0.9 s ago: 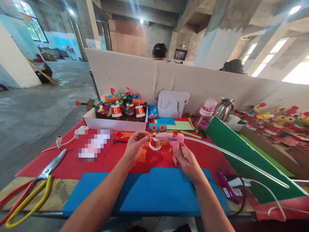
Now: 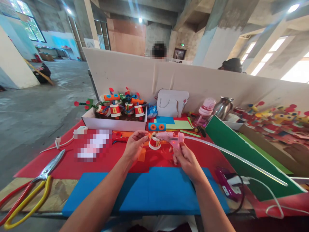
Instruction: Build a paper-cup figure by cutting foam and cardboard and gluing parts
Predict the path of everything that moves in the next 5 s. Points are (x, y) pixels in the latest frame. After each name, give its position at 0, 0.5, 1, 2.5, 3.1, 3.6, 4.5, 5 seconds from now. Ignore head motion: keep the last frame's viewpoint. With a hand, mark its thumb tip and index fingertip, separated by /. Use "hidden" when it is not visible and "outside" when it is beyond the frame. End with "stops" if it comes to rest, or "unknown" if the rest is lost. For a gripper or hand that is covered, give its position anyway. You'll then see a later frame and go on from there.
pink hot glue gun: (174, 140) (188, 133) hidden (185, 139) stops
small folded orange paper spring: (149, 136) (147, 136) (147, 136) (148, 136) (149, 126) (158, 119) (158, 121) (158, 122)
left hand: (149, 136)/(147, 133) (147, 136)/(145, 132) (145, 135)/(144, 131) (147, 136)/(145, 132) (149, 126)/(147, 121) (158, 120)/(158, 115) (158, 122)/(158, 123) (158, 123)/(159, 123)
right hand: (173, 147)/(171, 150) (185, 138)/(186, 139) unknown

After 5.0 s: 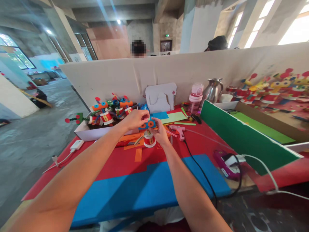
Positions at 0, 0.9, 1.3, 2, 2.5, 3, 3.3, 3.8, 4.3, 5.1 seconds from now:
left hand: (146, 120)/(147, 121) (146, 121)/(148, 120) (145, 121)/(149, 120) (142, 121)/(143, 114) (146, 120)/(147, 119) (146, 120)/(146, 120) (147, 120)/(146, 121) (147, 121)/(147, 121) (145, 119)/(146, 119) (126, 147)/(129, 145)
right hand: (149, 127)/(151, 119) (149, 127)/(151, 119) (149, 127)/(151, 119) (147, 127)/(152, 117) (149, 127)/(151, 118) (149, 127)/(150, 119) (150, 127)/(151, 119) (150, 127)/(151, 119) (150, 126)/(152, 117) (166, 122)/(167, 122)

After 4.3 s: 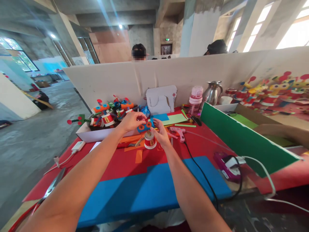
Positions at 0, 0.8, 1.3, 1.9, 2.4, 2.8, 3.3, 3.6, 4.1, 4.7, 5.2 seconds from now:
left hand: (146, 121)/(146, 120) (127, 148)/(130, 146) (137, 120)/(139, 113) (144, 120)/(145, 118) (146, 124)/(148, 121) (148, 123)/(148, 121) stops
right hand: (150, 127)/(153, 119) (167, 123)/(167, 123) unknown

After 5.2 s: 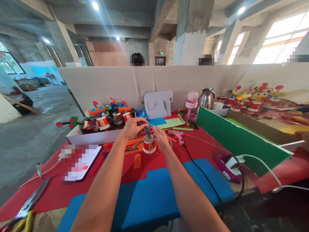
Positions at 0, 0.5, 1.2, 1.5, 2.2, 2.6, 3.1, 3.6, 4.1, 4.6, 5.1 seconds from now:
left hand: (149, 124)/(148, 124) (149, 124)/(148, 126) (149, 125)/(148, 127) (149, 125)/(148, 127) (145, 120)/(145, 119) (135, 114)/(136, 113) (145, 122)/(148, 120) (145, 129)/(147, 126) (141, 122)/(142, 120) (139, 123)/(135, 124) (145, 133)/(146, 125)
right hand: (152, 126)/(149, 129) (153, 125)/(149, 129) (153, 125)/(151, 131) (153, 125)/(150, 130) (159, 122)/(154, 126) (156, 124)/(154, 124) (149, 132)/(150, 122) (154, 136)/(151, 126) (159, 127)/(158, 123) (154, 127)/(154, 127) (153, 135)/(151, 133)

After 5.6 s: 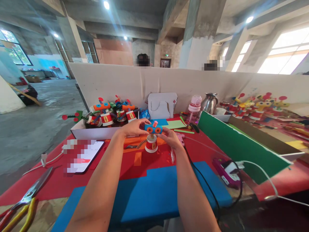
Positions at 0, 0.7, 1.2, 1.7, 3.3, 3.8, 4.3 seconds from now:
small folded orange paper spring: (155, 124) (150, 123) (150, 122) (148, 125) (148, 122) (150, 122) (150, 126)
left hand: (149, 133)/(151, 125) (122, 119)/(125, 123) (137, 137)/(139, 134) (140, 138)/(141, 134) (148, 136)/(143, 121) (150, 134)/(144, 121) (152, 136)/(144, 122)
right hand: (156, 135)/(155, 132) (171, 126)/(168, 128) (155, 146)/(156, 144) (150, 147)/(153, 145) (146, 141)/(148, 135) stops

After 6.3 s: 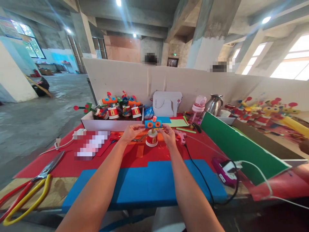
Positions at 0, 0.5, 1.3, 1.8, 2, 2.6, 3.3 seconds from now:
left hand: (145, 129)/(146, 127) (137, 126)/(141, 125) (130, 129)/(135, 127) (132, 131)/(137, 129) (133, 131)/(138, 130) (134, 131)/(139, 130) (138, 128)/(142, 127)
right hand: (159, 128)/(159, 125) (165, 126)/(165, 124) (172, 127)/(170, 129) (162, 134)/(162, 137) (157, 139)/(159, 139) (158, 140)/(158, 142) (165, 127)/(165, 124)

